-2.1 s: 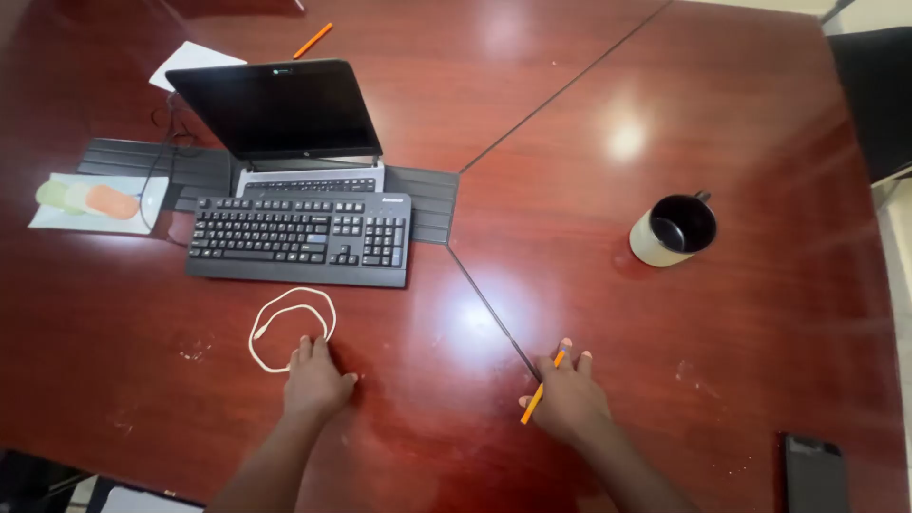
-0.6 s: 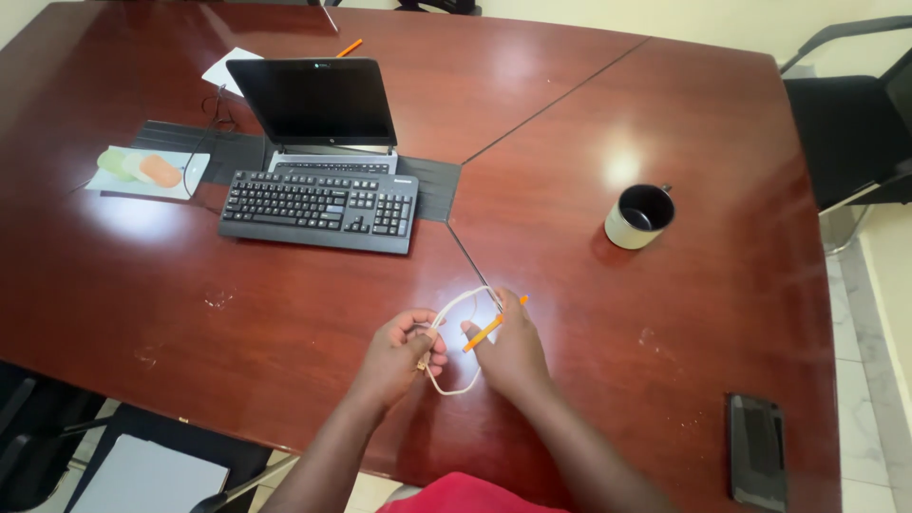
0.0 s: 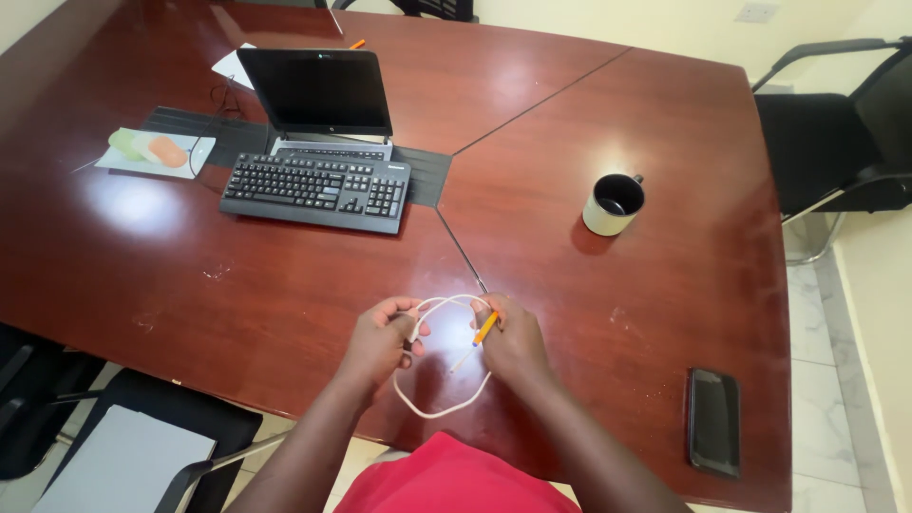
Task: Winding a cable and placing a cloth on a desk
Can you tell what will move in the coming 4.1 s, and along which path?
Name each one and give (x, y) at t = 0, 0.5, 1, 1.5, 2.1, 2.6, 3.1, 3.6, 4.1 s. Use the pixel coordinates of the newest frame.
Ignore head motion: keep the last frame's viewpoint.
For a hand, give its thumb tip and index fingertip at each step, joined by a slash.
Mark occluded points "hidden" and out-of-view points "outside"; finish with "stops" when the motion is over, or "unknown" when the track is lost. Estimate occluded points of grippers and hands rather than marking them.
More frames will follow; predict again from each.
white USB cable: (443, 353) (432, 349) (366, 357) (299, 368) (235, 402) (190, 417) (174, 415) (166, 398) (149, 395)
orange pen: (487, 326) (487, 318) (421, 325) (349, 363) (268, 387) (202, 371) (200, 417) (238, 392) (284, 387)
left hand: (415, 313)/(425, 307) (404, 310)/(412, 311) (327, 307)/(334, 302) (244, 302)/(253, 304) (194, 343)/(221, 357) (145, 342)/(165, 353) (96, 342)/(127, 351) (74, 343)/(102, 357) (81, 350)/(91, 362)
right hand: (476, 304)/(470, 311) (473, 301)/(466, 309) (404, 321)/(398, 332) (331, 362)/(338, 379) (234, 375)/(257, 392) (149, 402)/(189, 325) (142, 450)/(166, 432) (190, 402)/(204, 430) (249, 376)/(274, 397)

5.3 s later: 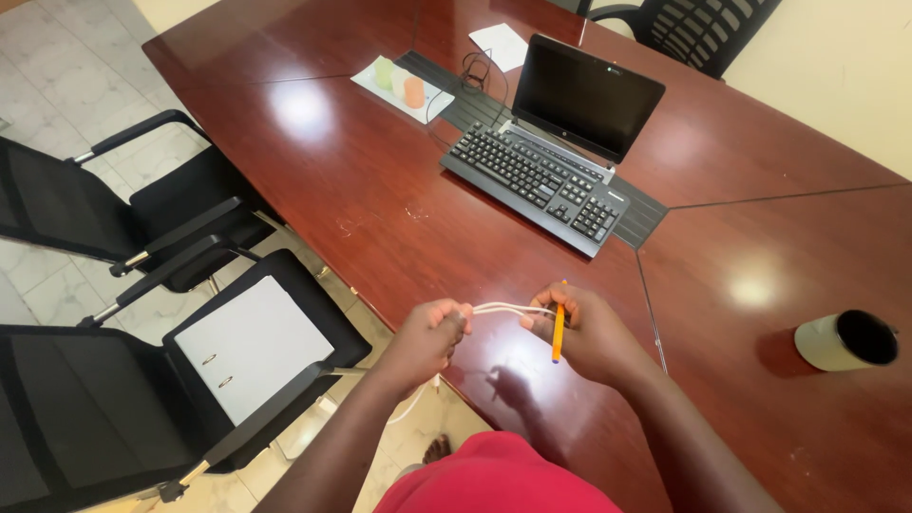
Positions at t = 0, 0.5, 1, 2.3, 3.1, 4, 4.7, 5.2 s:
white USB cable: (472, 313) (479, 328) (489, 333) (461, 301) (457, 312) (471, 318) (495, 334) (471, 310)
orange pen: (559, 329) (546, 322) (514, 327) (492, 349) (506, 369) (535, 349) (538, 332) (514, 347)
left hand: (464, 316)/(475, 330) (481, 311)/(500, 330) (501, 296)/(522, 310) (497, 296)/(488, 299) (425, 269)/(454, 285) (482, 322)/(472, 328) (510, 363)/(514, 368) (478, 324)/(484, 318)
right hand: (527, 320)/(530, 317) (521, 298)/(513, 315) (502, 296)/(498, 314) (470, 339)/(477, 337) (465, 374)/(459, 354) (514, 348)/(509, 341) (514, 316)/(505, 315) (509, 342)/(506, 332)

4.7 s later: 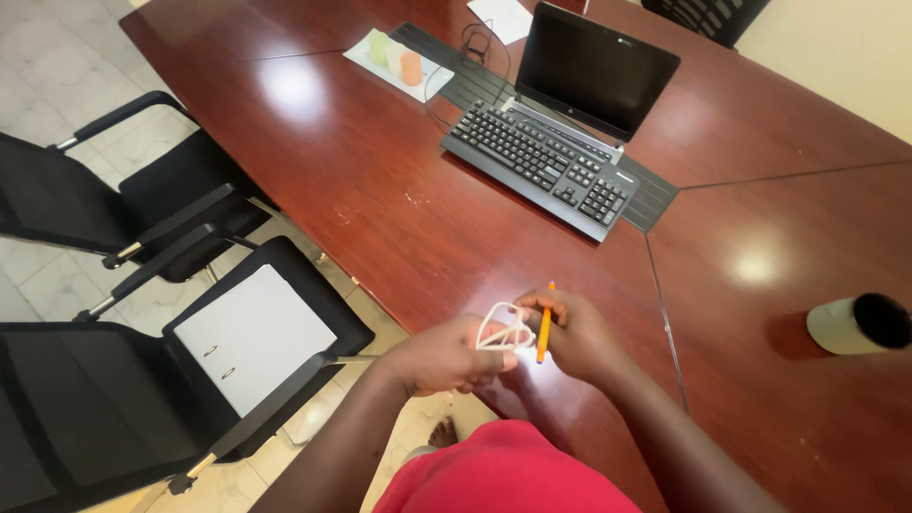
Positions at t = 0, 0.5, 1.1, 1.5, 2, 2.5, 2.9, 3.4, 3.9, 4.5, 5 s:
white USB cable: (502, 329) (475, 303) (479, 309) (488, 310) (493, 305) (493, 300) (510, 294) (516, 302) (513, 306) (528, 359) (496, 316)
orange pen: (546, 325) (521, 340) (514, 347) (514, 336) (514, 332) (512, 334) (542, 301) (542, 307) (549, 311) (544, 320) (536, 340)
left hand: (518, 360)/(522, 365) (483, 317)/(489, 311) (497, 320)/(504, 325) (488, 310)/(498, 325) (492, 300)/(502, 322) (493, 304)/(505, 327) (508, 304)/(519, 324) (503, 293)/(520, 314) (484, 291)/(506, 302) (543, 373)/(536, 372) (507, 310)/(506, 322)
right hand: (520, 309)/(511, 308) (515, 336)/(512, 325) (492, 330)/(492, 326) (502, 319)/(501, 321) (507, 321)/(508, 320) (503, 317)/(503, 321) (537, 301)/(544, 295) (543, 297)/(537, 288) (544, 295)/(538, 285) (535, 317)/(521, 313) (531, 334)/(517, 339)

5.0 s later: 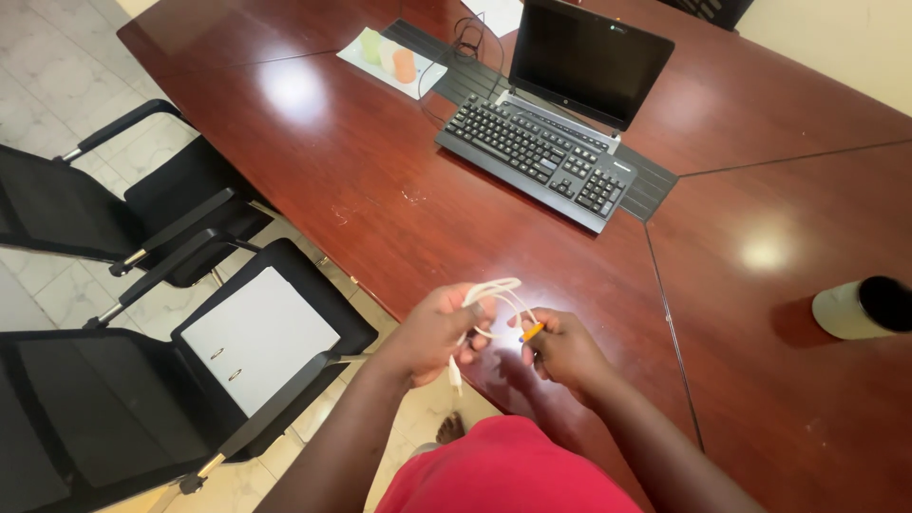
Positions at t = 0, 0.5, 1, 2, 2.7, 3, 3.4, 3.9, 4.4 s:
white USB cable: (490, 309) (488, 311) (493, 311) (449, 303) (478, 329) (492, 342) stops
orange pen: (533, 332) (545, 319) (558, 303) (542, 354) (573, 315) (534, 314) (526, 314) (529, 334) (522, 349)
left hand: (498, 302)/(498, 315) (474, 292)/(476, 309) (484, 303)/(488, 319) (436, 286)/(438, 295) (467, 323)/(479, 341) (483, 341)/(493, 358) (491, 348)/(498, 364) (488, 342)/(493, 363) (482, 337)/(490, 359)
right hand: (528, 326)/(514, 331) (521, 335)/(511, 339) (519, 308)/(519, 330) (517, 353)/(510, 368) (548, 296)/(537, 295) (522, 292)/(513, 292) (503, 318)/(498, 322) (501, 337)/(498, 337) (505, 337)/(508, 334)

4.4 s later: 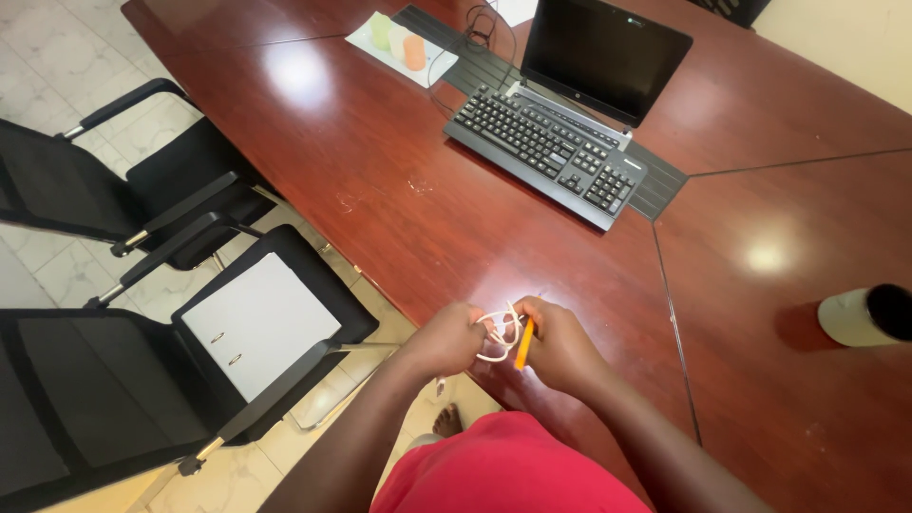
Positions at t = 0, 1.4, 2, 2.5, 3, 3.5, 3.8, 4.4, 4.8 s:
white USB cable: (497, 333) (482, 297) (492, 300) (506, 295) (480, 296) (465, 307) (490, 336) (503, 353) (499, 343)
orange pen: (524, 343) (527, 341) (562, 312) (567, 313) (516, 343) (540, 335) (536, 321) (540, 313) (531, 308)
left hand: (485, 331)/(493, 352) (468, 283)/(485, 285) (483, 294)/(485, 294) (498, 301)/(504, 303) (472, 299)/(478, 287) (458, 296)/(469, 289) (486, 336)/(502, 327) (501, 364)/(509, 343) (494, 350)/(510, 307)
right hand: (508, 331)/(511, 328) (494, 344)/(490, 355) (511, 323)/(494, 322) (521, 316)/(504, 317) (504, 333)/(492, 340) (507, 325)/(494, 337) (504, 293)/(503, 313) (511, 309)/(515, 322) (515, 313)/(513, 320)

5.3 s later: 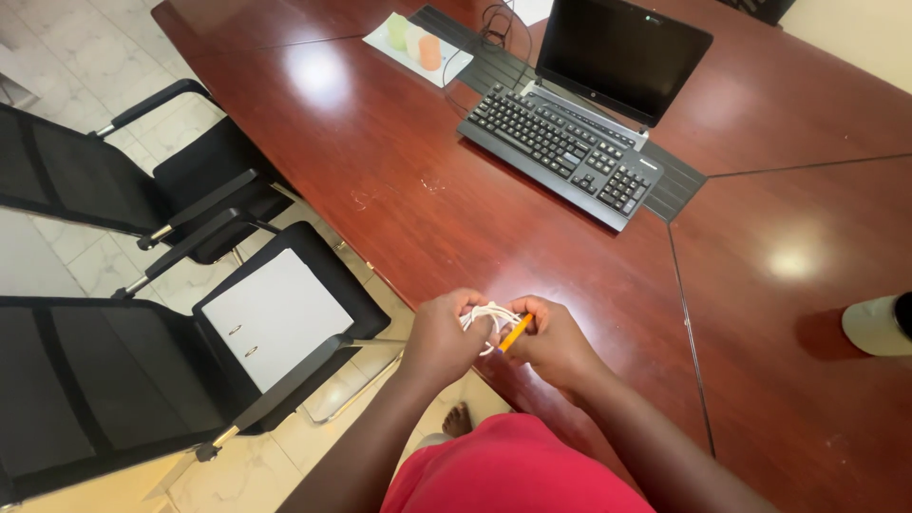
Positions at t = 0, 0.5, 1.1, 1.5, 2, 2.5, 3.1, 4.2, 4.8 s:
white USB cable: (489, 325) (498, 341) (502, 351) (504, 352) (496, 345) (469, 346) (312, 318) (250, 337) (254, 346)
orange pen: (517, 331) (522, 331) (527, 347) (534, 343) (539, 343) (506, 334) (344, 315) (282, 285) (301, 290)
left hand: (483, 320)/(487, 306) (500, 341)/(494, 326) (502, 357)/(507, 344) (504, 351)/(507, 344) (507, 343)/(494, 320) (469, 355)/(468, 346) (311, 322)/(316, 320) (244, 343)/(241, 341) (236, 349)/(236, 361)
right hand: (501, 337)/(502, 316) (505, 338)/(510, 323) (516, 349)/(514, 333) (520, 340)/(511, 321) (512, 342)/(508, 329) (481, 331)/(483, 322) (325, 321)/(336, 309) (260, 272)/(263, 302) (281, 282)/(285, 310)

